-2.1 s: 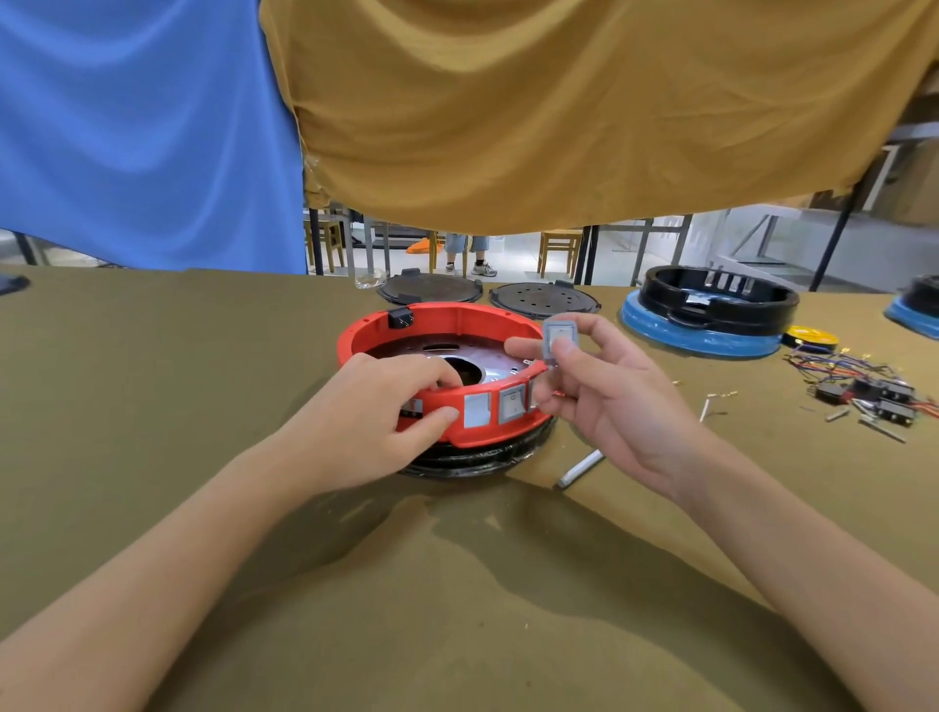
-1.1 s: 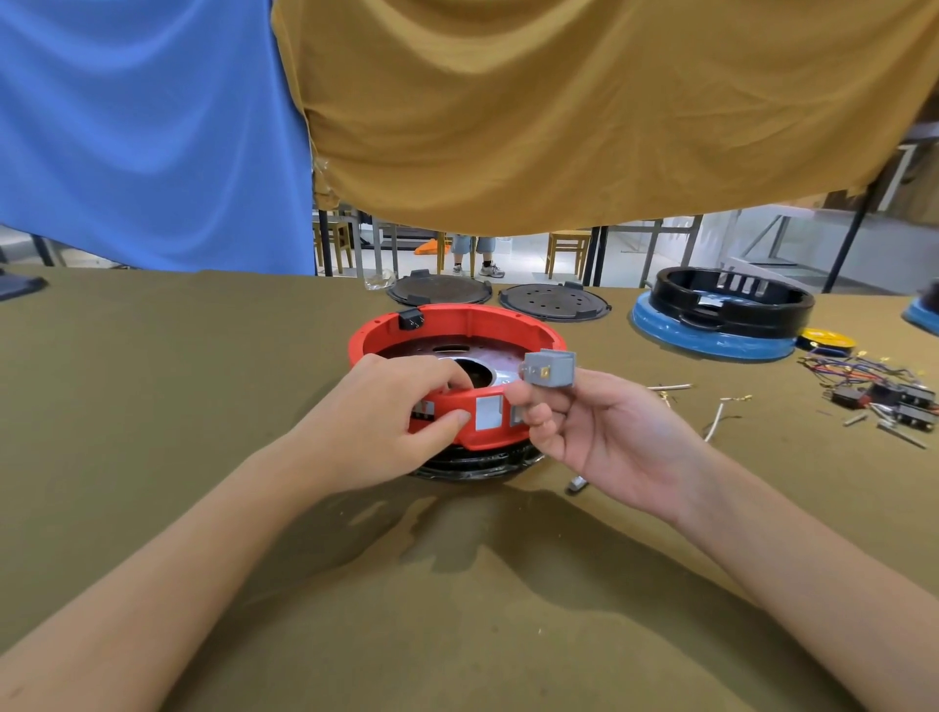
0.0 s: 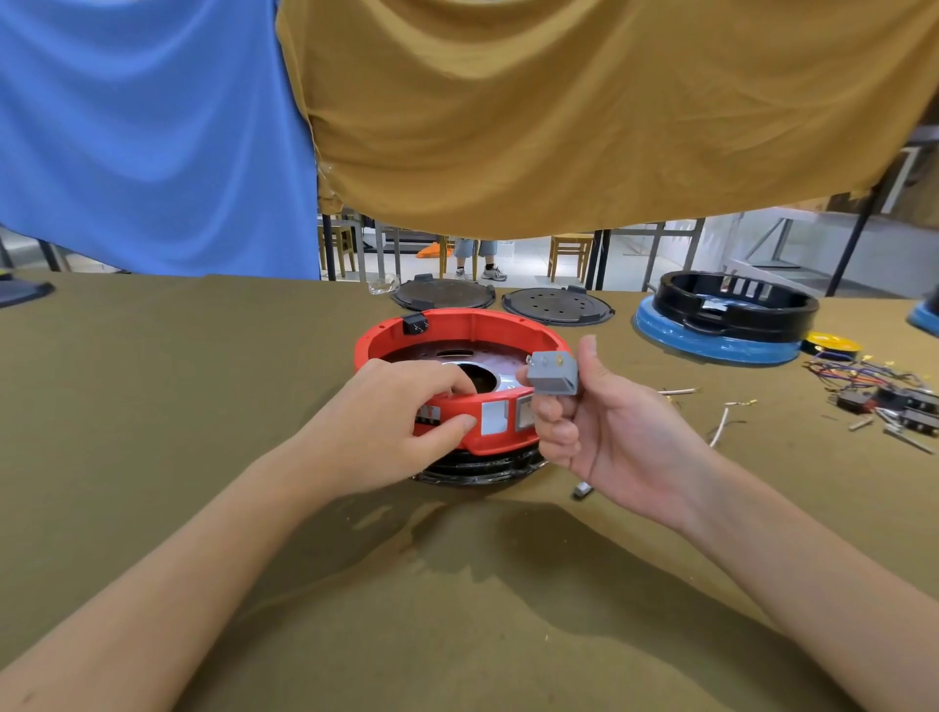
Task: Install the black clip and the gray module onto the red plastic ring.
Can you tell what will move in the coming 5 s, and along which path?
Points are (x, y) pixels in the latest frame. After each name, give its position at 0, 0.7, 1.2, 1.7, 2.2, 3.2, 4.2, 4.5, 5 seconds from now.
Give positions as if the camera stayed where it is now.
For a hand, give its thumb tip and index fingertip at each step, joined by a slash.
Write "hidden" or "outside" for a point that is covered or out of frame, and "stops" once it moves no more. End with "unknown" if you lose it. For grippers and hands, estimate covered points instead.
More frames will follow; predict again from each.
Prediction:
gray switch module: (552, 373) (513, 420) (499, 425) stops
left hand: (472, 415)/(477, 406) (470, 416)/(471, 413) (472, 417)/(473, 413) (481, 420)/(476, 412) (491, 415)/(478, 414) (483, 405)/(469, 415) (492, 408)/(468, 412) (489, 432)/(474, 411) (488, 426)/(470, 415)
right hand: (573, 339)/(512, 376) (495, 441)/(511, 407) (505, 439)/(506, 411) (502, 434)/(509, 410) (521, 412)/(504, 393) (520, 401)/(503, 389) (515, 406)/(502, 389) (517, 420)/(502, 387) (512, 426)/(503, 392)

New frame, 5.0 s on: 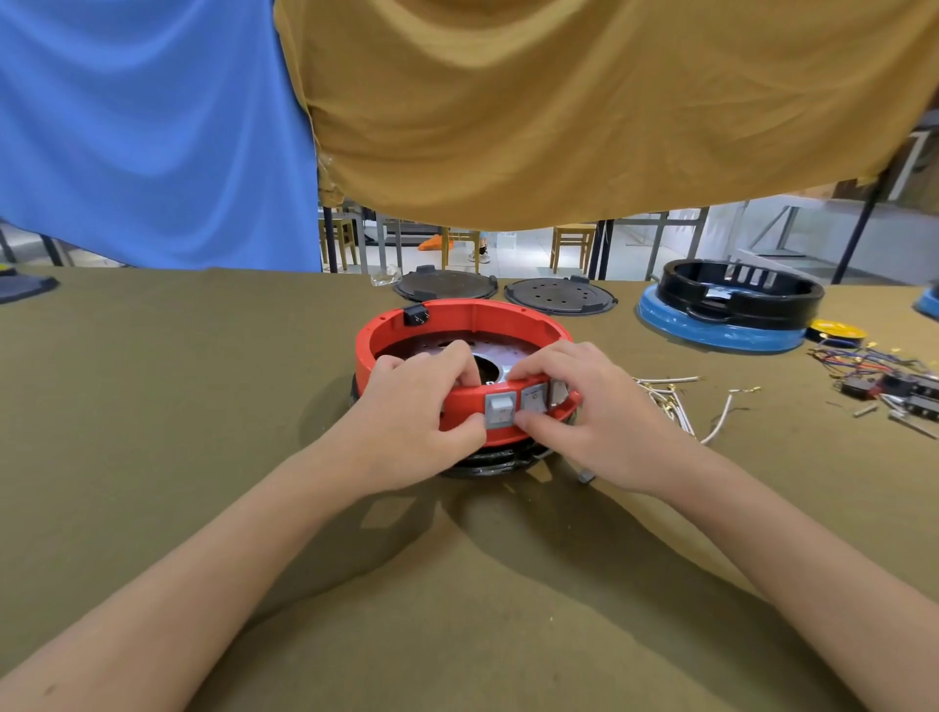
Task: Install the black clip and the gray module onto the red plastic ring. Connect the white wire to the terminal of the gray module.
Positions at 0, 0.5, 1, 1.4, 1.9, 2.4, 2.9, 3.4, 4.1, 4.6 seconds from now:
red plastic ring housing: (467, 380) (468, 382) (468, 383) (466, 385) (462, 385) (462, 384) (469, 330) (462, 344) (447, 401) (460, 398)
gray switch module: (500, 410) (500, 413) (489, 414) (462, 416) (424, 416) (410, 422) (398, 415) (362, 395) hidden hidden
white wire with brass terminals: (719, 423) (719, 423) (719, 423) (719, 423) (719, 423) (719, 423) (719, 423) (719, 423) (719, 423) (705, 376)
left hand: (490, 413)/(473, 403) (496, 403)/(466, 410) (488, 408)/(455, 407) (494, 406)/(484, 400) (478, 420)/(471, 400) (373, 360)/(379, 330) (366, 352)/(366, 278) (361, 349)/(367, 301) (350, 371)/(378, 326) (370, 357)/(386, 327)
right hand: (515, 413)/(506, 380) (524, 397)/(505, 378) (548, 394)/(523, 361) (539, 402)/(522, 371) (535, 406)/(515, 375) (545, 366)/(542, 325) (539, 378)/(542, 336) (528, 374)/(532, 359) (558, 343)/(543, 350) (705, 400)/(706, 398)

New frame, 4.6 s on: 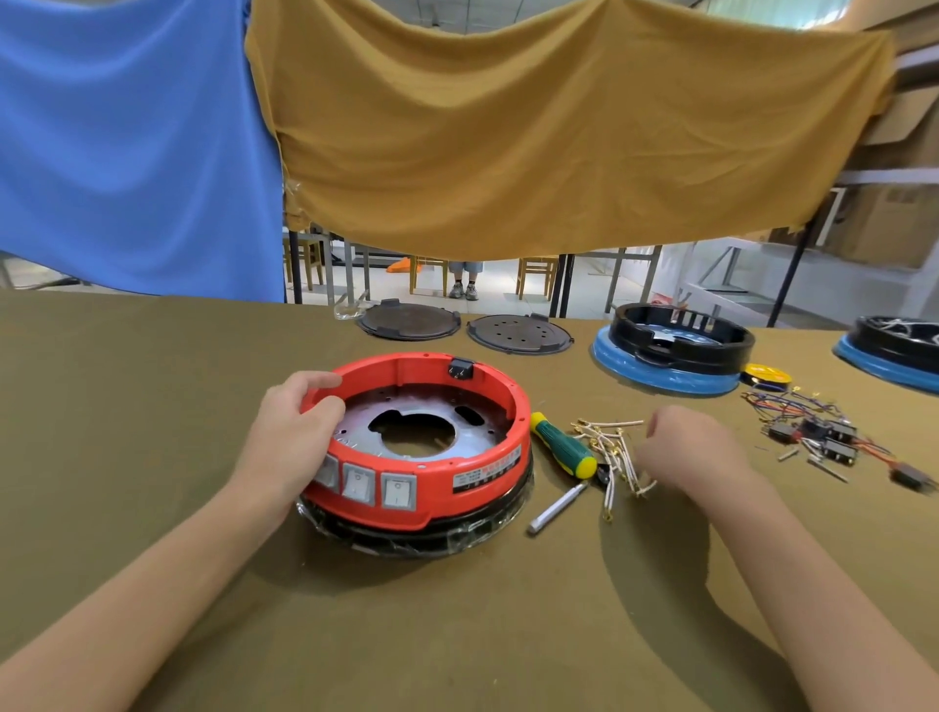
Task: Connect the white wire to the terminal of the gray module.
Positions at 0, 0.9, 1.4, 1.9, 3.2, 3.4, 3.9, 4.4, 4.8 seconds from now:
red plastic ring housing: (417, 445) (435, 448) (447, 451) (440, 456) (440, 456) (440, 456) (439, 452) (449, 481) (459, 501)
white wire with brass terminals: (642, 427) (620, 352) (523, 390) (487, 408) (454, 400) (451, 395) (498, 349) (486, 347) (442, 387)
left hand: (327, 405)/(344, 375) (350, 414)/(378, 389) (381, 415)/(391, 376) (441, 414)/(445, 346) (425, 394)/(434, 328) (437, 402)/(437, 326) (358, 370)/(353, 365) (360, 408)/(365, 373) (353, 451)/(358, 427)
right hand: (647, 446)/(649, 444) (610, 358)/(611, 328) (577, 375)/(567, 328) (537, 389)/(521, 335) (484, 409)/(478, 385) (460, 413)/(460, 381) (516, 375)/(521, 357) (530, 351)/(523, 338) (488, 362)/(492, 346)

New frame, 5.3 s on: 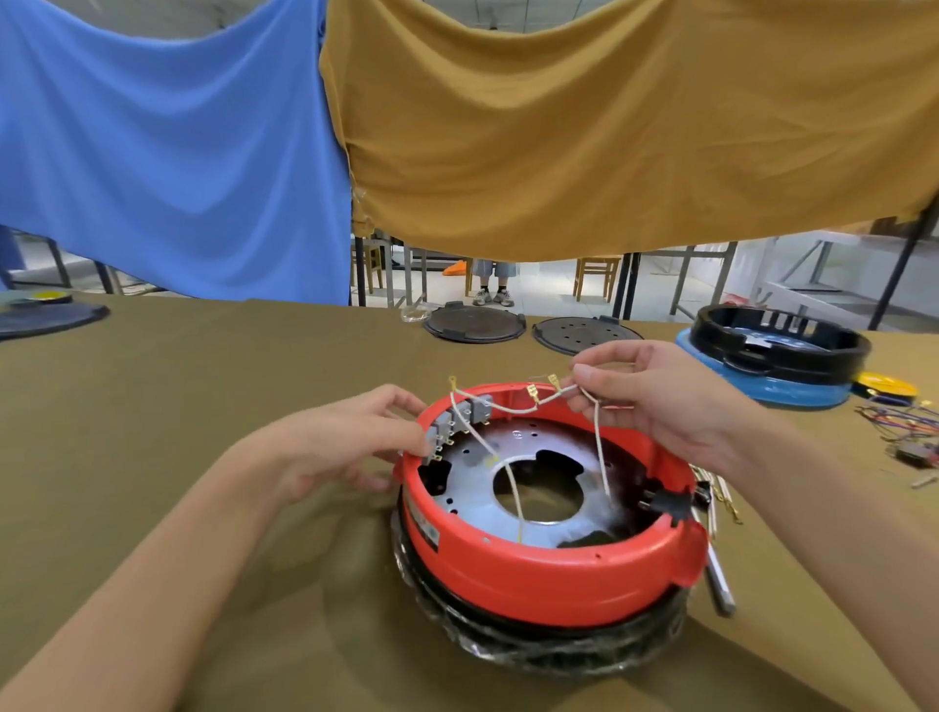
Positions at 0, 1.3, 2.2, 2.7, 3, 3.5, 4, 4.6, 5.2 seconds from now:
red plastic ring housing: (544, 514) (527, 514) (527, 514) (527, 514) (527, 514) (527, 514) (528, 517) (539, 549) (530, 555)
gray switch module: (480, 410) (514, 403) (514, 403) (514, 403) (514, 403) hidden hidden hidden hidden
white wire with brass terminals: (516, 410) (490, 432) (482, 423) (480, 389) (484, 386) (513, 415) (492, 441) (498, 463) (505, 432)
left hand: (436, 452)/(439, 426) (444, 419)/(448, 433) (464, 434)/(470, 441) (486, 463)/(493, 460) (471, 417)/(477, 426) (529, 479)/(541, 485) (426, 407)/(420, 384) (444, 428)/(453, 416) (498, 434)/(472, 455)
right hand: (570, 378)/(569, 368) (534, 440)/(517, 410) (501, 395)/(502, 405) (511, 383)/(507, 389) (509, 384)/(507, 392) (512, 393)/(504, 395) (498, 416)/(508, 432) (505, 447)/(507, 431) (516, 421)/(536, 431)

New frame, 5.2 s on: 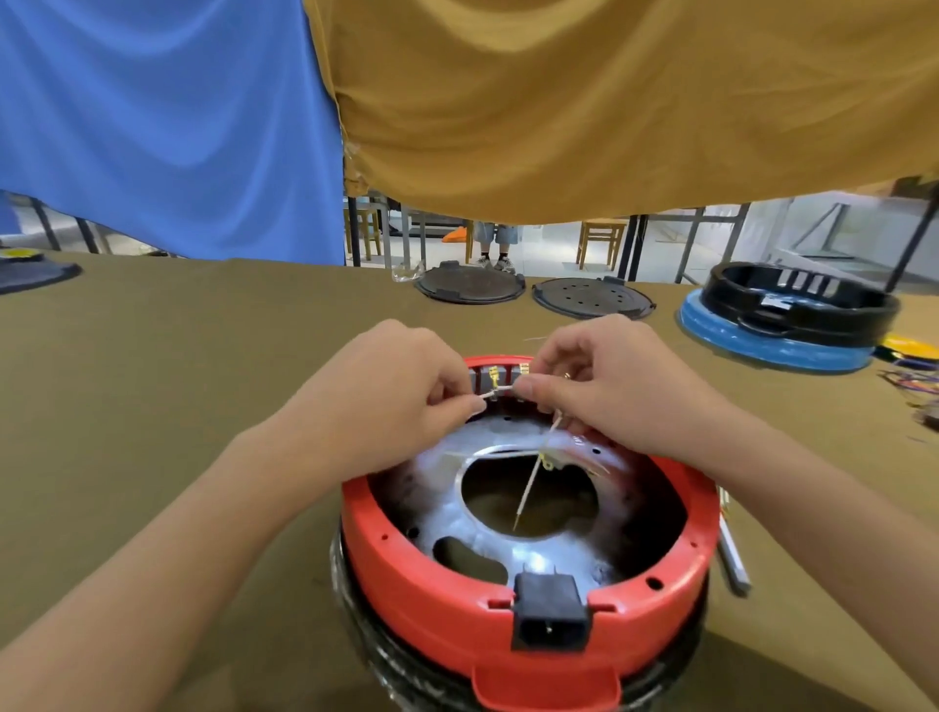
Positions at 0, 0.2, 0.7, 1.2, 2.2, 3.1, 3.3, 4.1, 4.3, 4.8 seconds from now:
white wire with brass terminals: (496, 392) (494, 430) (473, 419) (479, 415) (476, 418) (471, 422) (471, 422) (470, 415) (471, 418) (479, 412)
left hand: (487, 394)/(458, 417) (486, 427)/(449, 450) (480, 431)/(446, 436) (474, 404)/(456, 418) (468, 425)/(457, 440) (415, 384)/(456, 354) (415, 384)/(456, 356) (423, 384)/(458, 365) (425, 389)/(455, 369) (446, 396)/(482, 398)
right hand: (509, 379)/(531, 391) (502, 414)/(529, 431) (488, 402)/(494, 415) (490, 410)/(503, 426) (475, 408)/(480, 413) (472, 408)/(472, 426) (473, 413)/(472, 431) (464, 406)/(475, 426) (465, 408)/(476, 422) (490, 400)/(494, 406)

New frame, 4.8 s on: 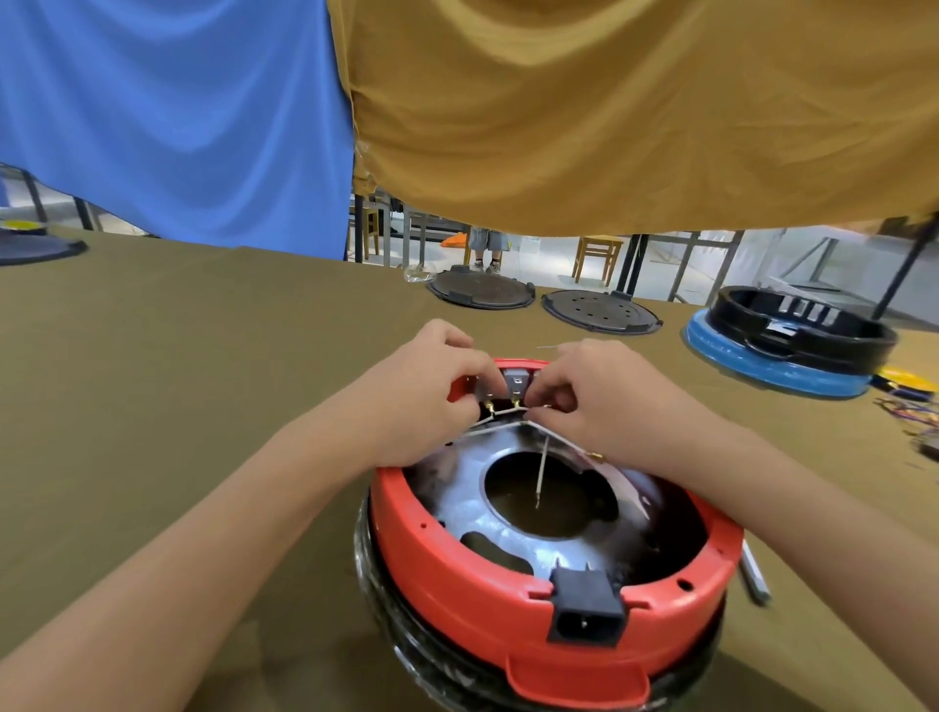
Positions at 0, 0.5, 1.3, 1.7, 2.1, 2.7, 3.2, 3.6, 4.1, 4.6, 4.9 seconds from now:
white wire with brass terminals: (506, 414) (508, 425) (511, 424) (508, 417) (513, 420) (511, 420) (505, 416) (528, 413) (526, 421) stops
left hand: (476, 397)/(512, 400) (484, 411)/(518, 423) (488, 412)/(516, 422) (493, 408)/(511, 359) (522, 412)/(520, 368) (517, 412)/(522, 348) (496, 408)/(489, 370) (506, 427)/(524, 390) (503, 416)/(529, 412) (509, 421)/(529, 414) (521, 419)/(525, 419)
right hand: (518, 404)/(519, 409) (520, 413)/(519, 433) (521, 401)/(521, 417) (522, 394)/(524, 407) (518, 398)/(518, 406) (524, 396)/(515, 403) (520, 396)/(513, 406) (562, 375)/(562, 393) (524, 429)/(538, 431) (526, 416)/(537, 422) (546, 414)/(527, 424)

